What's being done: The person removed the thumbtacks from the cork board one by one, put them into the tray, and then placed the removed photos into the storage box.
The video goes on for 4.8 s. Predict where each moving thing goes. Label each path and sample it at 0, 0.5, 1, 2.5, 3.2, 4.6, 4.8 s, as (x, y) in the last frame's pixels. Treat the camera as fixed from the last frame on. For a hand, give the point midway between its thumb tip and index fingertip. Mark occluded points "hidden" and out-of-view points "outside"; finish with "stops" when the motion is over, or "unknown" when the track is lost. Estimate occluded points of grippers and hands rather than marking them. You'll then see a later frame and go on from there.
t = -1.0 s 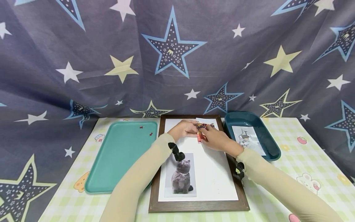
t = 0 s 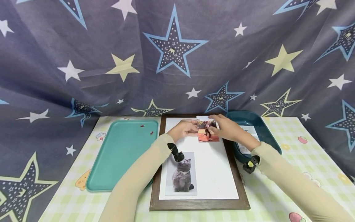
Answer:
photo of a runner on a track: (207, 128) (207, 128) (207, 129) (213, 116) (224, 116) (242, 124) (243, 126)
left hand: (193, 126) (193, 126) (193, 126) (199, 111) (208, 111) (228, 119) (230, 120)
right hand: (204, 122) (234, 114) (254, 120) (261, 126) stops

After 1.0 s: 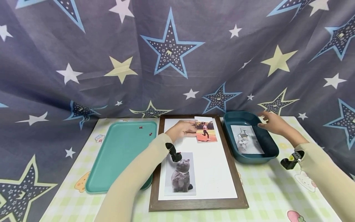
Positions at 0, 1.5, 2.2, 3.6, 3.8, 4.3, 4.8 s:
photo of a runner on a track: (205, 129) (211, 116) (221, 116) (239, 124) (241, 126) (244, 127) (245, 132)
left hand: (191, 127) (197, 112) (206, 111) (225, 119) (228, 120) (232, 123) (235, 127)
right hand: (252, 119) (258, 125) stops

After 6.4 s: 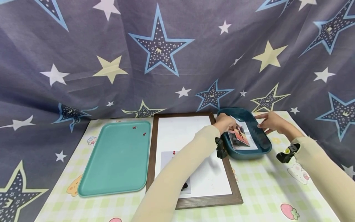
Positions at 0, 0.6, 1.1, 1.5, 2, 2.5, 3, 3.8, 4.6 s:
left hand: (226, 125) (228, 122) (229, 122) (229, 122) (229, 122) (229, 122) (231, 124) (215, 117) (179, 122)
right hand: (251, 122) (251, 122) (251, 122) (251, 122) (251, 122) (251, 122) (251, 122) (249, 120) (217, 106)

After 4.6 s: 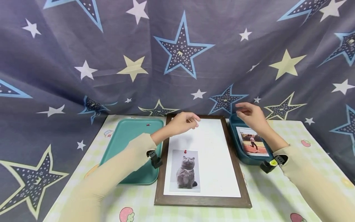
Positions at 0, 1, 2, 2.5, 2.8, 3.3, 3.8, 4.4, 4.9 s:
left hand: (194, 122) (184, 147) (182, 151) stops
right hand: (231, 109) (192, 140) (185, 167) stops

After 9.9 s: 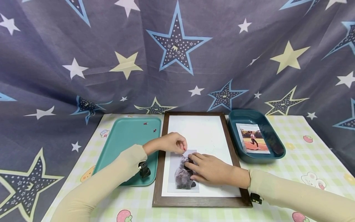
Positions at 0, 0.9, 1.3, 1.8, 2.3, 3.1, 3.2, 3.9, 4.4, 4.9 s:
red thumbtack: (184, 149) (184, 149) (184, 147) (179, 142) (171, 135) (155, 130) (154, 130) (146, 129) (143, 131) (142, 130)
left hand: (179, 151) (179, 151) (179, 149) (174, 144) (167, 136) (151, 130) (149, 130) (141, 131) (139, 131) (139, 132)

